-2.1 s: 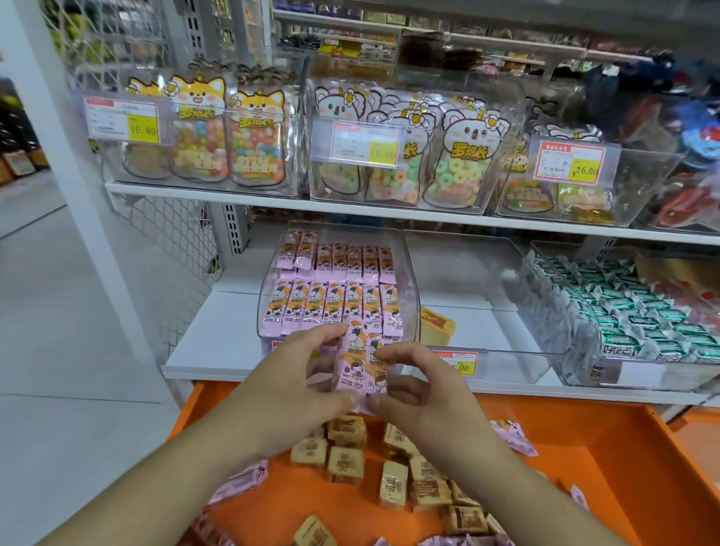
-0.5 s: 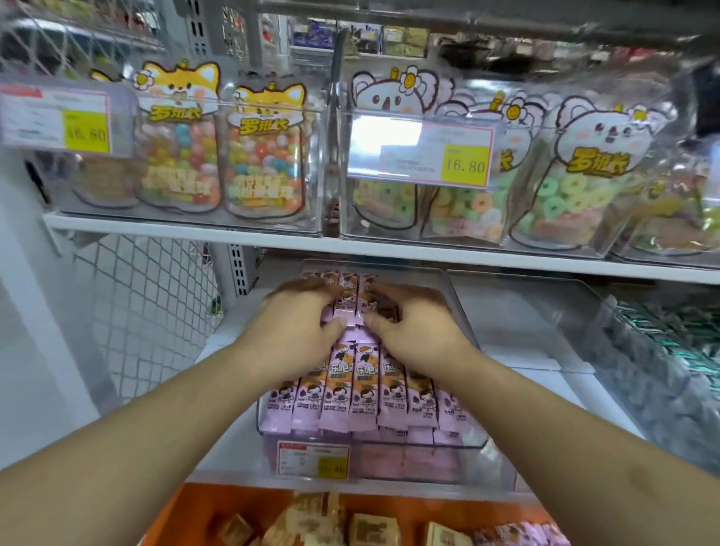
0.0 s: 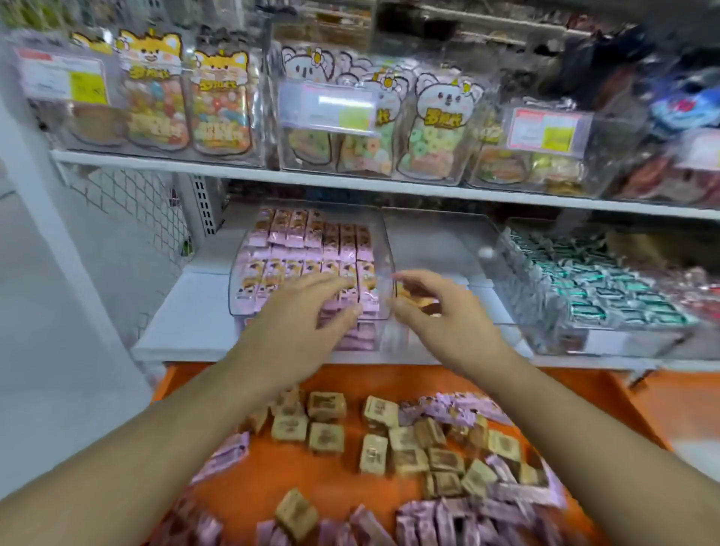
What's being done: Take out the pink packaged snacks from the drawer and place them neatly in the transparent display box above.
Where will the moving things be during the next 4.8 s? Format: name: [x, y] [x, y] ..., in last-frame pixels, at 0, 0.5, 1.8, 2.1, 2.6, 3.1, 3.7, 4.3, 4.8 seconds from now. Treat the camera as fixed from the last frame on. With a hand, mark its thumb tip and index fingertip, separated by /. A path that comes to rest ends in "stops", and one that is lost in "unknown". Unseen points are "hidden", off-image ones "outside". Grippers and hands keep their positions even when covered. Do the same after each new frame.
pink snack packet: hidden [444, 413] [444, 406] [427, 408] [375, 366] [323, 306] [341, 294] [343, 246] [333, 240]
pink snack packet: hidden [475, 424] [477, 445] [462, 423] [404, 363] [352, 301] [367, 295] [363, 245] [352, 243]
left hand: [359, 303]/[355, 274] [454, 463]/[443, 438] [449, 419]/[434, 401] [444, 413]/[427, 401] [400, 383]/[385, 351] [349, 331]/[334, 301] [356, 328]/[335, 278] [350, 257]/[345, 220] [343, 251]/[338, 221]
right hand: [390, 299]/[390, 277] [490, 441]/[488, 423] [479, 448]/[479, 425] [455, 428]/[465, 405] [393, 341]/[410, 318] [342, 349]/[356, 264] [354, 330]/[363, 278] [354, 256]/[358, 219] [344, 248]/[345, 217]

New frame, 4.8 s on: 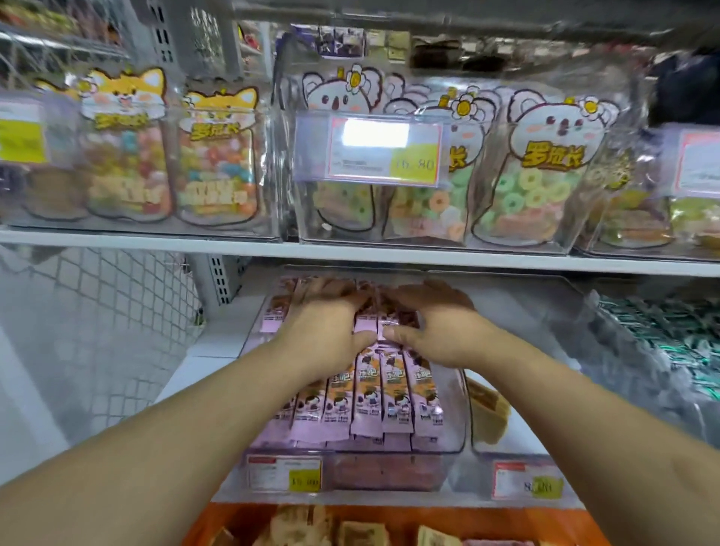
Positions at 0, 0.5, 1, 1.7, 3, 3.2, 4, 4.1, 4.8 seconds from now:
pink snack packet: hidden hidden hidden hidden [418, 459] [374, 424] [382, 337] [380, 336] [375, 336]
pink snack packet: hidden hidden hidden outside [475, 449] [423, 408] [411, 312] [409, 313] [416, 309]
left hand: [380, 331]/[371, 288] [389, 339]/[380, 296] outside/[609, 544] outside [465, 532]/[438, 470] [401, 459]/[388, 417] [397, 324]/[386, 311] [394, 324]/[383, 309] [387, 328]/[377, 312]
right hand: [381, 326]/[380, 283] [395, 333]/[395, 284] outside/[610, 518] outside [494, 449]/[501, 403] [417, 447]/[423, 381] [417, 308]/[407, 287] [414, 316]/[402, 301] [429, 322]/[410, 303]

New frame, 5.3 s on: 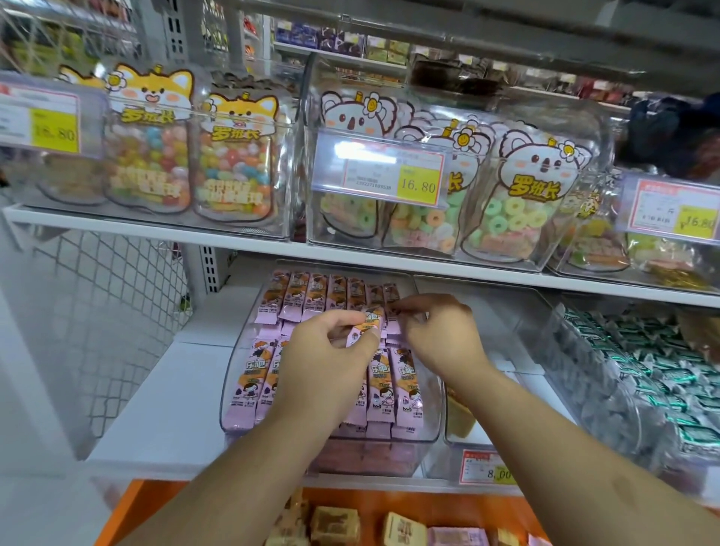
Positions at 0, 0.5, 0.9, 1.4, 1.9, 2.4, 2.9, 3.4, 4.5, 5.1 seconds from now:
pink snack packet: [363, 331] [362, 330] [328, 348] [243, 367] [251, 355] stops
pink snack packet: outside outside outside outside outside outside outside outside [336, 446] [337, 434]
pink snack packet: outside outside outside outside outside outside outside outside [375, 452] [374, 430]
left hand: [375, 322]/[366, 308] [375, 325]/[366, 311] [341, 353]/[334, 330] [243, 381]/[247, 341] [207, 393]/[211, 357] outside outside outside [329, 509]/[366, 471] [354, 516]/[329, 416]
right hand: [408, 314]/[392, 306] [395, 320]/[392, 293] [332, 392]/[346, 306] [235, 402]/[256, 333] [232, 411]/[257, 332] outside outside outside [399, 501]/[402, 463] outside/[391, 479]

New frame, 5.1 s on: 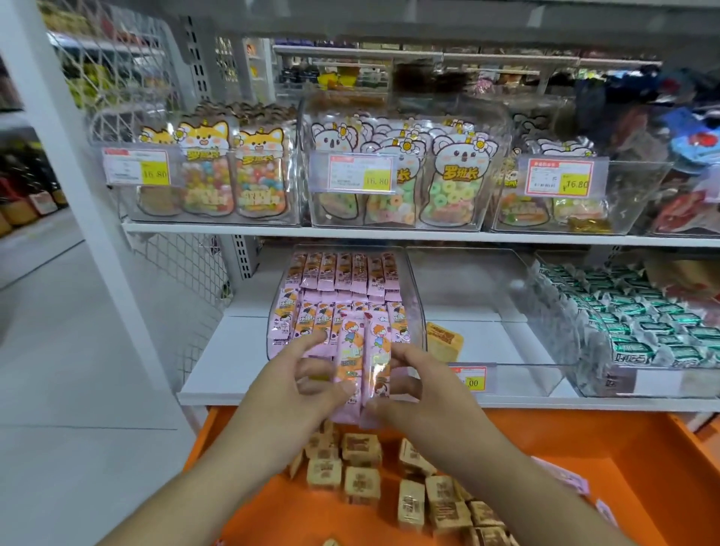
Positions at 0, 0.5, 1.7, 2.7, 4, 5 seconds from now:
pink snack packet: [350, 366] [321, 318] [303, 313] [302, 307] stops
pink snack packet: [378, 362] [344, 323] [325, 315] [322, 305] stops
pink snack packet: hidden hidden hidden outside [412, 496] [351, 355]
pink snack packet: hidden hidden hidden outside [444, 497] [374, 348]
left hand: [351, 382]/[333, 330] [316, 345]/[317, 294] [304, 333]/[303, 301] outside/[459, 534] [442, 457]/[430, 443] [363, 357]/[369, 348]
right hand: [366, 407]/[371, 360] [330, 344]/[344, 288] [322, 335]/[319, 302] outside/[481, 545] [463, 464]/[458, 450] [346, 410]/[368, 308]

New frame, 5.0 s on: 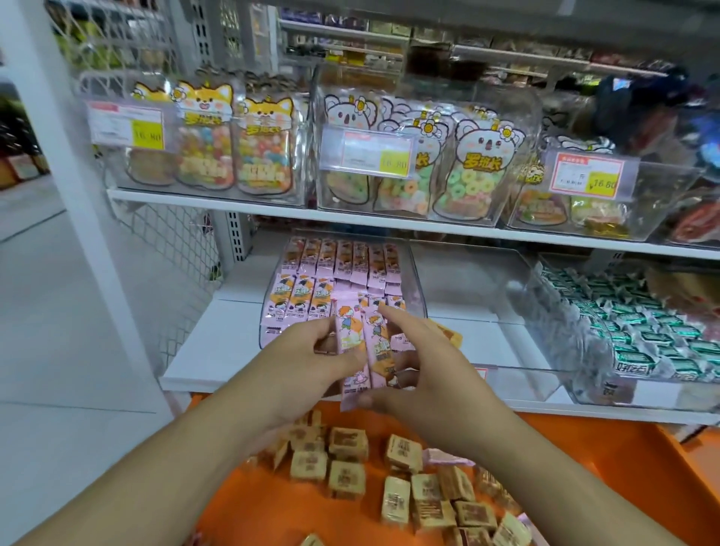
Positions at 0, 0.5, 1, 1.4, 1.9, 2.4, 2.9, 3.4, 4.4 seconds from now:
pink snack packet: [352, 349] [352, 310] [338, 305] [339, 309] [340, 296] stops
pink snack packet: [379, 343] [377, 317] [359, 309] [359, 313] [361, 300] stops
pink snack packet: hidden hidden hidden hidden hidden hidden outside outside [389, 395]
pink snack packet: hidden hidden hidden hidden hidden hidden [529, 526] outside [417, 398]
left hand: [366, 352]/[373, 343] [369, 342]/[356, 276] [344, 331]/[341, 278] [342, 329]/[343, 290] [350, 335]/[353, 294] [459, 506]/[452, 473] outside outside [426, 420]/[416, 370]
right hand: [347, 408]/[374, 300] [358, 350]/[374, 290] [354, 330]/[362, 280] [355, 330]/[361, 300] [367, 337]/[372, 287] [485, 464]/[476, 427] outside/[513, 543] outside/[505, 535] [427, 349]/[425, 345]

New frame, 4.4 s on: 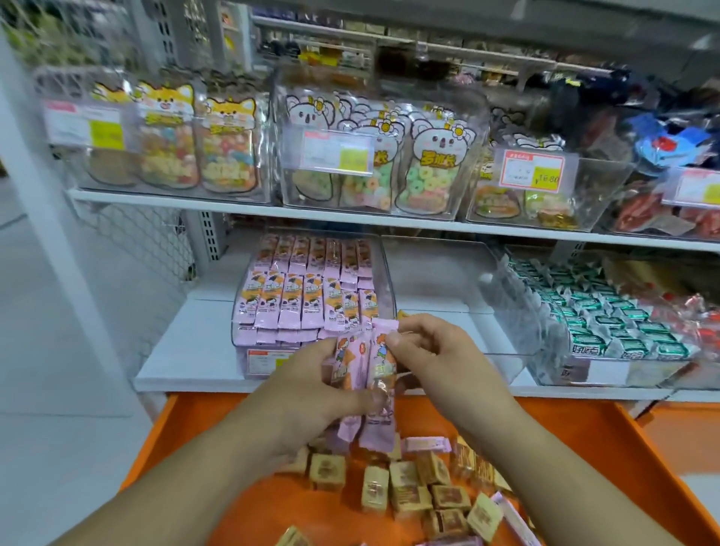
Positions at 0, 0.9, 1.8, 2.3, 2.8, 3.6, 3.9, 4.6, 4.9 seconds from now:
pink snack packet: [352, 381] [348, 323] [354, 302] [348, 303] stops
pink snack packet: [381, 383] [371, 326] [373, 299] stops
left hand: [386, 401]/[377, 356] [364, 353]/[348, 306] [363, 330]/[360, 298] [357, 320]/[353, 285] [362, 324]/[364, 285] [416, 503]/[416, 470] outside/[416, 528] outside outside
right hand: [388, 336]/[387, 333] [356, 365]/[367, 298] [367, 318]/[373, 279] [363, 319]/[366, 280] [376, 315]/[379, 276] [444, 469]/[437, 454] outside/[454, 516] outside outside

